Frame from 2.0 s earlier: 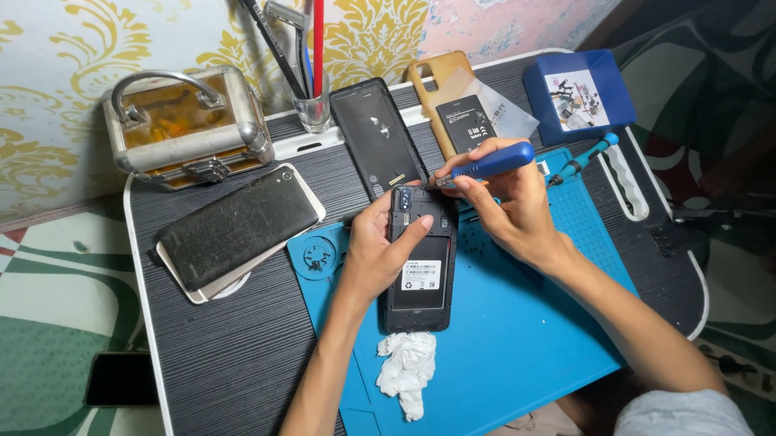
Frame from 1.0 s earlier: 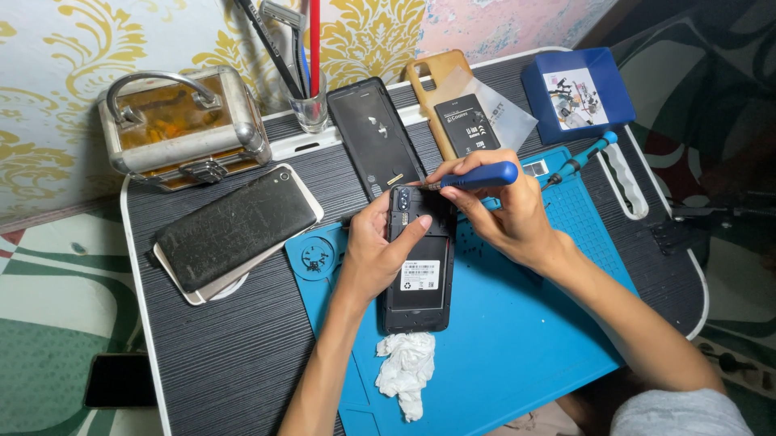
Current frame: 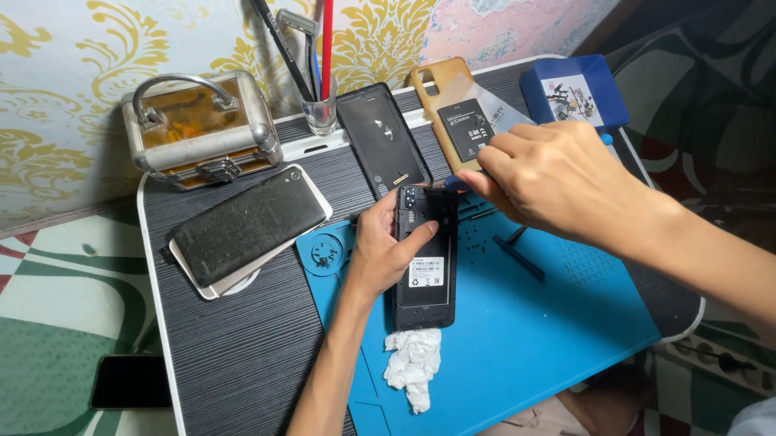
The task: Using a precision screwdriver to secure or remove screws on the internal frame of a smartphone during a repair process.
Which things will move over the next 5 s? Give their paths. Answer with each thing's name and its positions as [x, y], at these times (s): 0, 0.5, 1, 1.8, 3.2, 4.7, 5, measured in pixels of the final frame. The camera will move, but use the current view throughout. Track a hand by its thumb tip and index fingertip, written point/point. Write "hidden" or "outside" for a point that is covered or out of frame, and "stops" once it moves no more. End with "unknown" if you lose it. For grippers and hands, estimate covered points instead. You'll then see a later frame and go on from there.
right hand: [463, 173]/[515, 181] [451, 172]/[502, 170] [442, 186]/[501, 185] [463, 188]/[472, 165] [457, 214]/[462, 171] [444, 184]/[465, 169] [440, 183]/[465, 165]

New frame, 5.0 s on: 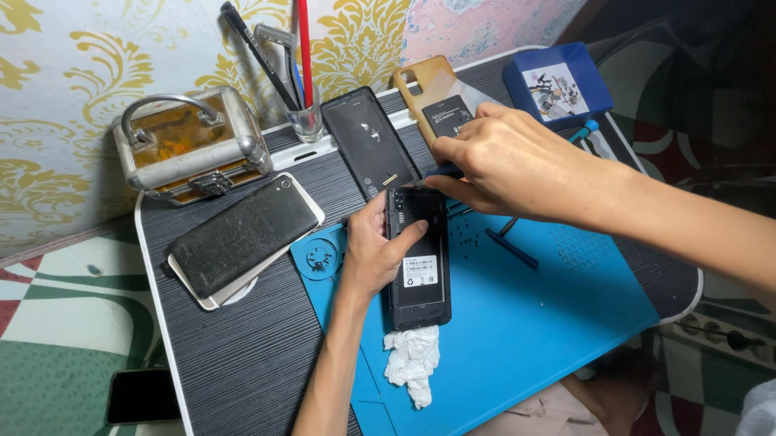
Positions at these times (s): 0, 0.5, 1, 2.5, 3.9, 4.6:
blue-handled precision screwdriver: [445, 172] [451, 171] [453, 172] [450, 175] [525, 169] [512, 198]
left hand: [428, 221]/[422, 202] [430, 223]/[423, 200] [430, 223]/[424, 202] [432, 226]/[425, 195] [430, 227]/[418, 187] [429, 228]/[414, 184]
right hand: [431, 186]/[455, 166] [452, 187]/[448, 163] [436, 184]/[475, 172] [429, 190]/[453, 172] [513, 176]/[507, 174] [489, 204]/[491, 203]

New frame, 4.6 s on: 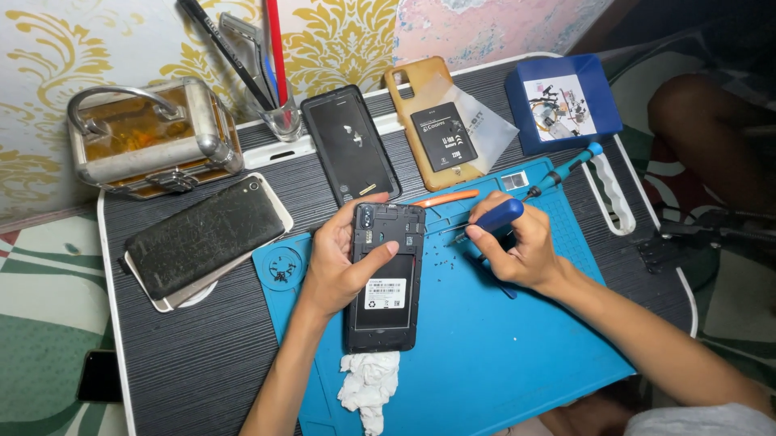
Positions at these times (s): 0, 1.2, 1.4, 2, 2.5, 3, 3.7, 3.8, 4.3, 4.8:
blue-handled precision screwdriver: [492, 220] [490, 220] [499, 206] [470, 216] [472, 214] [477, 222] [478, 197] [475, 183] [419, 182] [410, 188]
left hand: [397, 246]/[387, 196] [396, 245]/[379, 186] [399, 245]/[381, 186] [415, 259]/[414, 238] [408, 247]/[411, 236] [407, 244]/[411, 236] [393, 240]/[353, 174] [398, 248]/[375, 190] [400, 243]/[392, 194] [399, 243]/[396, 210]
right hand: [467, 224]/[470, 224] [465, 226]/[466, 224] [484, 207]/[481, 204] [454, 223]/[456, 212] [458, 219]/[460, 208] [459, 229]/[467, 214] [473, 199]/[488, 185] [469, 184]/[479, 170] [408, 189]/[413, 174] [392, 195]/[398, 180]

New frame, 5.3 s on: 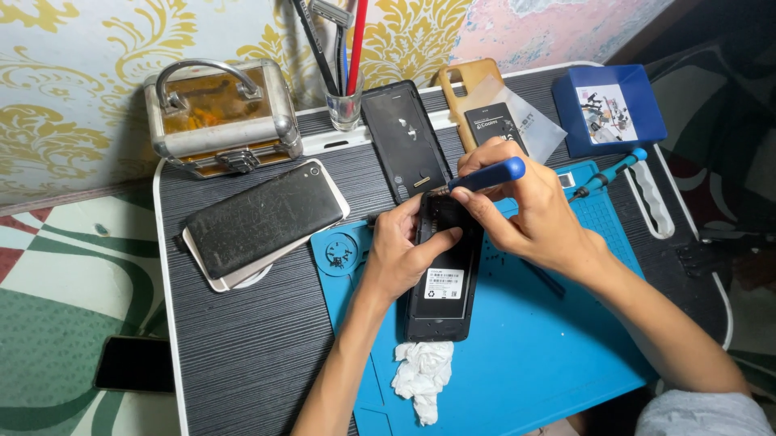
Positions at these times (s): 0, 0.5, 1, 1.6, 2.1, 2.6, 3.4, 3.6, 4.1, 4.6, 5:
blue-handled precision screwdriver: [481, 178] [487, 180] [484, 191] [482, 178] [476, 185] [467, 189] [464, 194] [461, 188] [469, 190] [473, 185] [465, 191]
right hand: [459, 189]/[467, 171] [464, 183]/[467, 172] [459, 193]/[456, 186] [465, 189]/[491, 155] [475, 195]/[485, 174] [493, 192]/[487, 182] [466, 193]/[488, 189] [452, 196]/[485, 187] [469, 195]/[498, 188] [451, 198]/[498, 185] [456, 201]/[483, 189]

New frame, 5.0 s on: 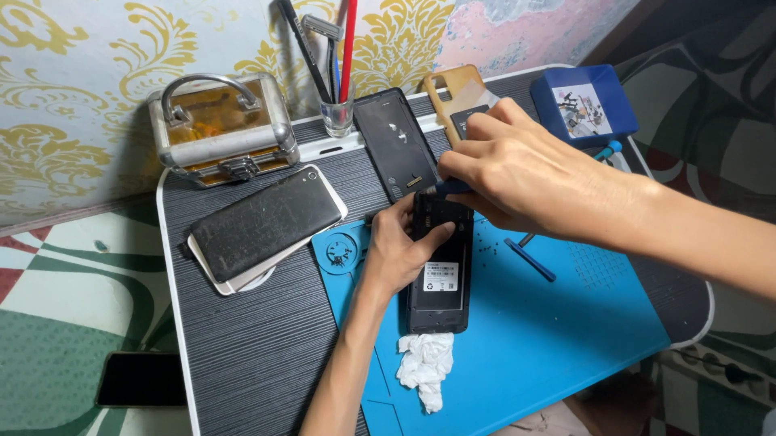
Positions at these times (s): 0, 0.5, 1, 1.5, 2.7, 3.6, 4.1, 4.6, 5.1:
right hand: [446, 197]/[470, 183] [434, 196]/[466, 186] [432, 195]/[469, 187] [448, 208]/[450, 169] [427, 186]/[474, 181] [442, 192]/[471, 183] [450, 209]/[447, 170] [445, 194]/[472, 181] [437, 191]/[473, 183]

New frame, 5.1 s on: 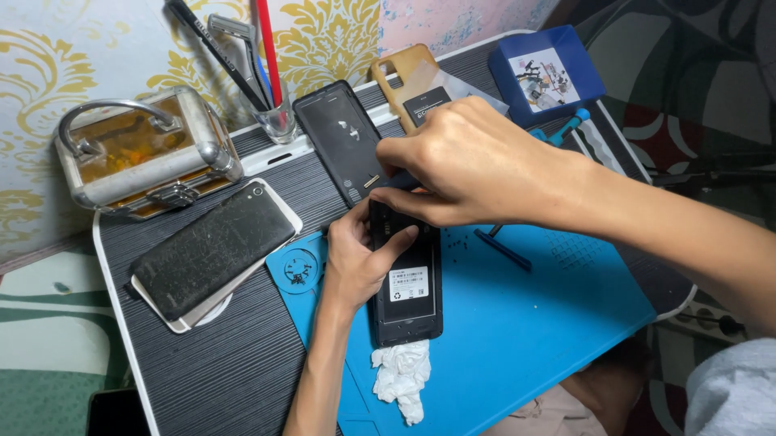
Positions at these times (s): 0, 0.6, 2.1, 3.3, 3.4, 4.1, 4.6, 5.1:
blue-handled precision screwdriver: [403, 180] [488, 152] [511, 219] [487, 200] stops
left hand: [415, 227]/[408, 203] [413, 230]/[402, 191] [403, 220]/[392, 181] [425, 238]/[421, 223] [427, 238]/[422, 221] [420, 234]/[420, 226] stops
right hand: [375, 190]/[413, 176] [468, 154]/[476, 151] [499, 218]/[493, 218] [505, 190]/[495, 187] [505, 188]/[496, 187] [506, 193]/[498, 189] [504, 199]/[497, 193] [509, 197]/[503, 190]

